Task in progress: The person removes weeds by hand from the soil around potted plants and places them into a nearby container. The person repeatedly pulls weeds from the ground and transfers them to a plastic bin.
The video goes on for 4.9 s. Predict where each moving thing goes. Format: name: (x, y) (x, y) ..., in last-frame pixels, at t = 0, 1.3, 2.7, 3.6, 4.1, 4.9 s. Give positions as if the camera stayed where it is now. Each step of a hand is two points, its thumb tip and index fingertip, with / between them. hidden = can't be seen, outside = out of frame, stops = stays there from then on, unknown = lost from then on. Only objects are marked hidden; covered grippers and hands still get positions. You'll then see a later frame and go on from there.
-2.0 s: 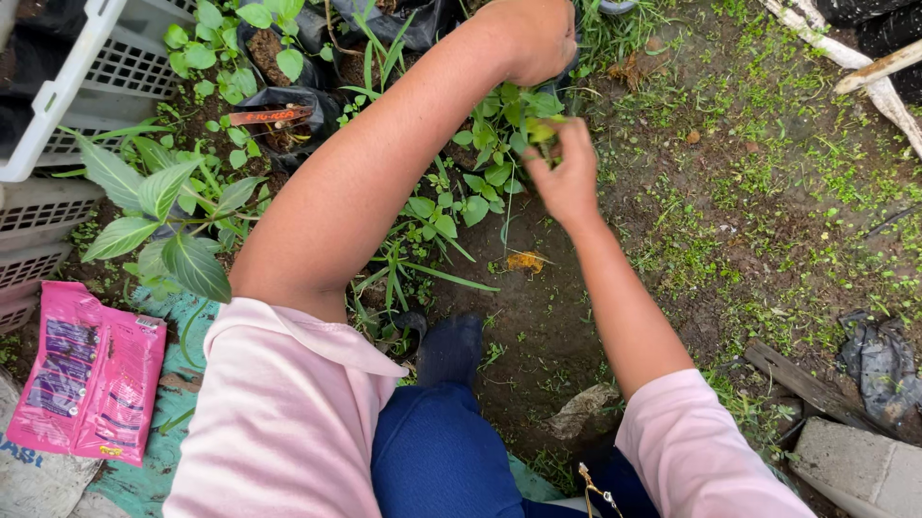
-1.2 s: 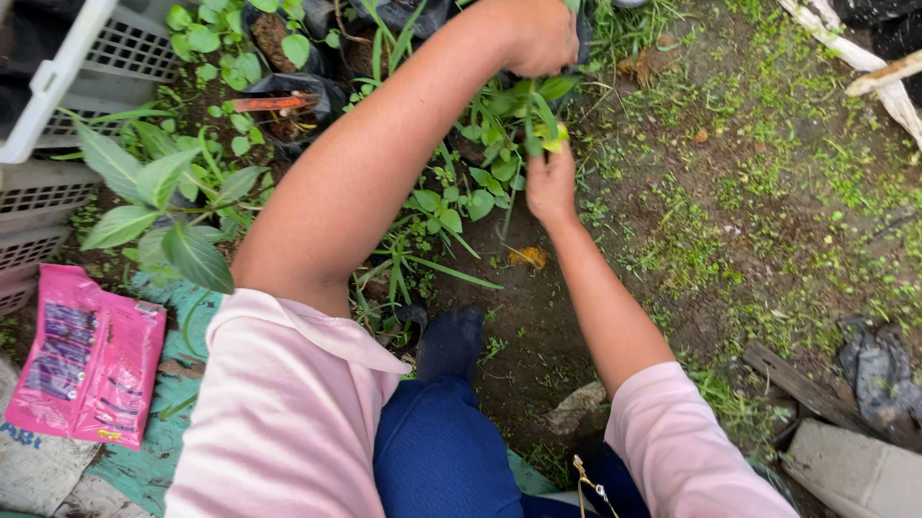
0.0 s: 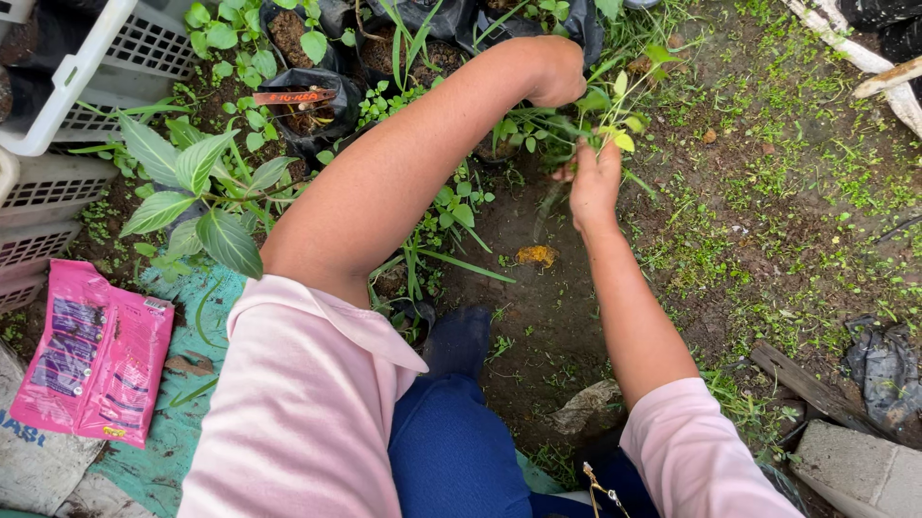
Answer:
bunch of leafy weeds with a yellow leaf: (605, 122) (502, 57) (492, 16) outside outside hidden
left hand: (579, 86)/(556, 89) outside (456, 86)/(462, 47) outside unknown
right hand: (583, 133)/(582, 130) (466, 95)/(480, 71) (489, 60)/(493, 38) outside outside (597, 30)/outside

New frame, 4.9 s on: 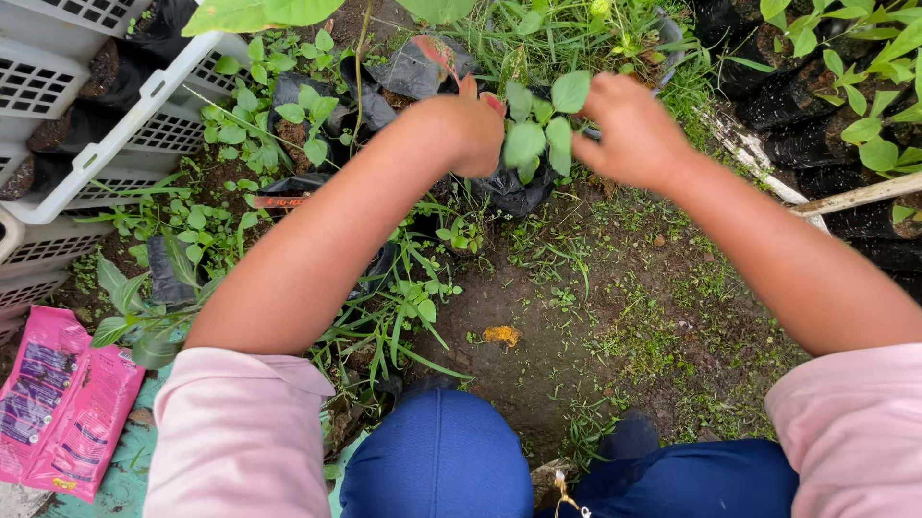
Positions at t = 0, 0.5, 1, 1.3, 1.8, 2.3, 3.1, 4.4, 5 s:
broad-leaved weed stalk: (545, 122) (557, 91) (582, 73) (593, 69) (598, 70) (610, 72) (675, 31) hidden hidden
left hand: (474, 158)/(468, 149) (492, 180)/(498, 142) (505, 188)/(502, 129) (508, 188)/(500, 124) (510, 189)/(503, 121) (508, 190)/(501, 122) (510, 180)/(501, 137) (484, 173)/(489, 136) (488, 179)/(488, 153)
right hand: (569, 143)/(567, 112) (523, 134)/(523, 122) (531, 117)/(531, 120) (540, 110)/(537, 112) (553, 106)/(550, 111) (564, 111)/(558, 114) (675, 10)/(671, 9) (572, 100)/(572, 98) (595, 45)/(590, 49)

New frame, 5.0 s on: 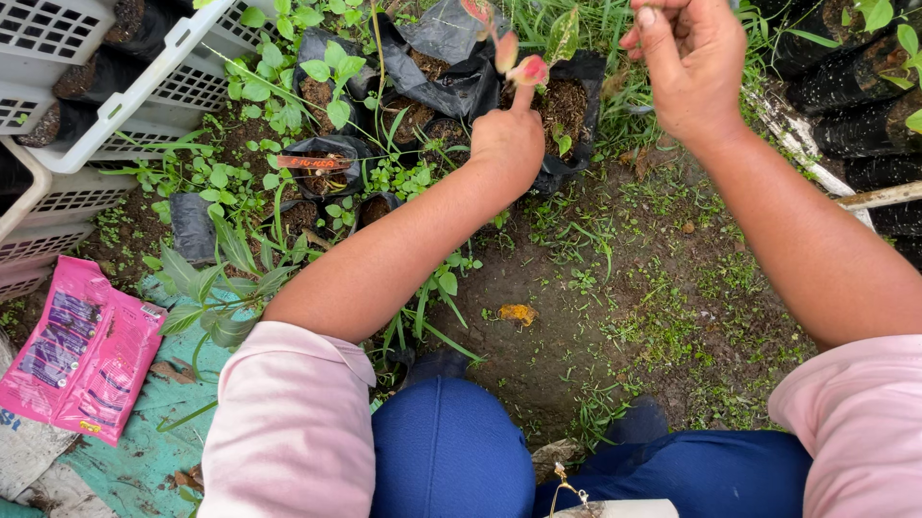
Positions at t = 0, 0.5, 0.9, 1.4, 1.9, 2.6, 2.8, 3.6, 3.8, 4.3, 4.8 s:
clear plastic bin with gray rim: (641, 50) (641, 50) (672, 35) (696, 54) (737, 231) (724, 234) stops
left hand: (517, 153)/(518, 127) (523, 140)/(521, 128) (630, 91)/(635, 61) (640, 96)/(666, 4) (667, 259)/(713, 204) (619, 247)/(646, 205) (622, 239)/(631, 211) (653, 136)/(640, 116) (632, 103)/(624, 69) (647, 119)/(655, 60) (651, 65)/(683, 37)
right hand: (648, 11)/(642, 15) (730, 1)/(740, 3) (670, 63)/(695, 64) (706, 98)/(728, 83) (752, 284)/(788, 269) (657, 236)/(658, 220) (650, 229)/(651, 211) (690, 198)/(689, 174) (751, 97)/(746, 84) (689, 98)/(694, 85) (677, 104)/(688, 96)

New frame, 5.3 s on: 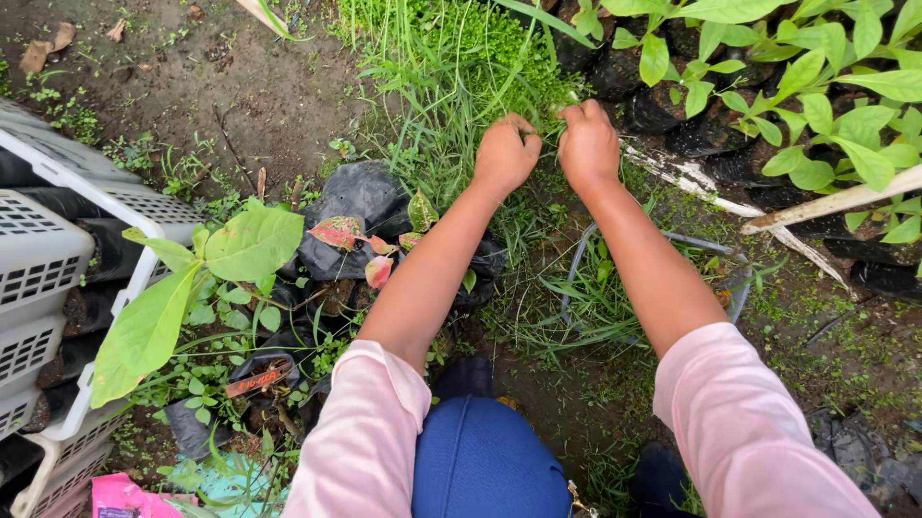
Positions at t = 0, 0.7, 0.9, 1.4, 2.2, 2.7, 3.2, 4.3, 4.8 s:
clear plastic bin with gray rim: (651, 291) (651, 291) (651, 291) (651, 291) (666, 288) (689, 292) stops
small clump of green weeds: (549, 129) (673, 141) (678, 222) (636, 271) hidden hidden hidden hidden hidden
tuft of long grass: hidden hidden hidden hidden hidden (502, 163) (502, 163) (486, 145) (478, 149)
left hand: (532, 136)/(527, 131) (631, 130)/(655, 142) (636, 179)/(637, 190) (636, 186)/(602, 198) (630, 270)/(639, 244) (644, 253)/(651, 237) (496, 153)/(478, 92) (490, 140)/(486, 120) (487, 154)/(465, 133)
right hand: (569, 129)/(561, 116) (656, 153)/(664, 128) (688, 226)/(688, 208) (652, 290)/(658, 250) (723, 251)/(709, 229) (715, 187)/(720, 166) (525, 170)/(532, 120) (492, 171)/(491, 172) (475, 166)/(480, 166)

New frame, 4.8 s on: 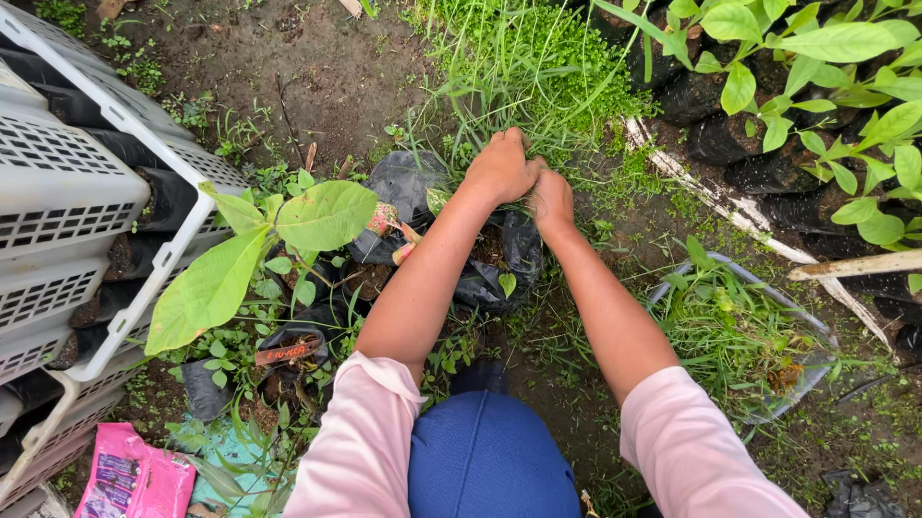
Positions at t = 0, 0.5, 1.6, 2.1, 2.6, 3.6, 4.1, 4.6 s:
tuft of long grass: (533, 158) (572, 165) (809, 257) (721, 296) (697, 312) hidden hidden hidden
clump of bright green tiny-leaved weeds: hidden hidden hidden (580, 74) (580, 74) (580, 74) (589, 90) (553, 114)
left hand: (538, 164)/(518, 141) (565, 152)/(558, 125) (760, 257)/(735, 263) (699, 292)/(690, 270) (640, 183)/(627, 164) (567, 88)/(544, 29) (558, 60)/(555, 34) (524, 136)/(526, 127)
right hand: (522, 174)/(526, 175) (558, 166)/(543, 176) (836, 245)/(825, 236) (708, 305)/(721, 281) (743, 230)/(756, 217) (590, 106)/(594, 94) (613, 127)/(621, 111) (571, 113)/(568, 92)

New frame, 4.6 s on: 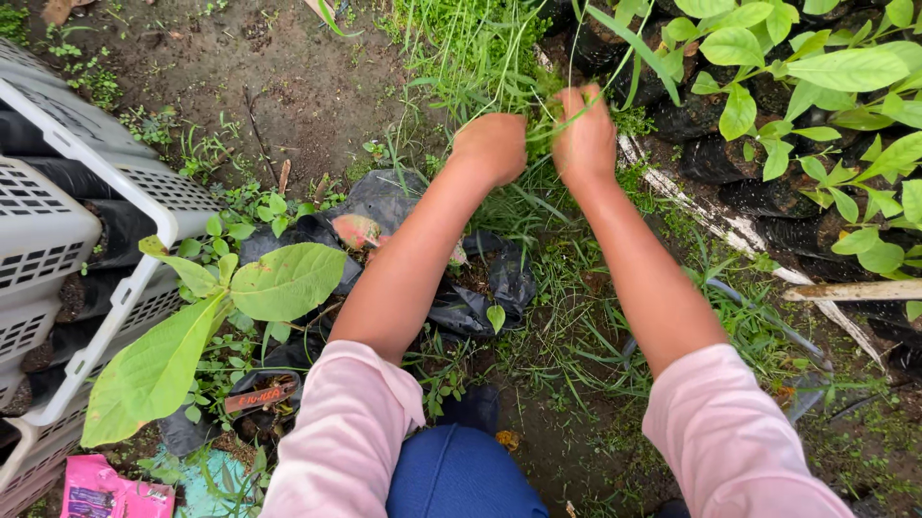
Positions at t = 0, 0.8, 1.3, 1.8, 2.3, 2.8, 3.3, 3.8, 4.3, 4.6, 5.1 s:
clump of bright green tiny-leaved weeds: (542, 127) (633, 190) (692, 323) (699, 313) (699, 313) (696, 315) (703, 335) hidden hidden hidden hidden
left hand: (512, 150)/(514, 140) (600, 212)/(603, 181) (663, 318)/(674, 306) (682, 287)/(679, 278) (671, 279)/(673, 248) (665, 320)/(681, 287) (657, 185)/(650, 173) (483, 68)/(464, 42) (481, 28)/outside (482, 25)/outside (460, 19)/(455, 8)
right hand: (560, 124)/(558, 103) (636, 217)/(639, 192) (709, 322)/(723, 296) (771, 295)/(775, 282) (720, 233)/(735, 230) (712, 311)/(724, 298) (715, 226)/(726, 211) (546, 115)/(556, 84) (519, 83)/(519, 66) (516, 73)/(509, 37) (513, 63)/(503, 47)

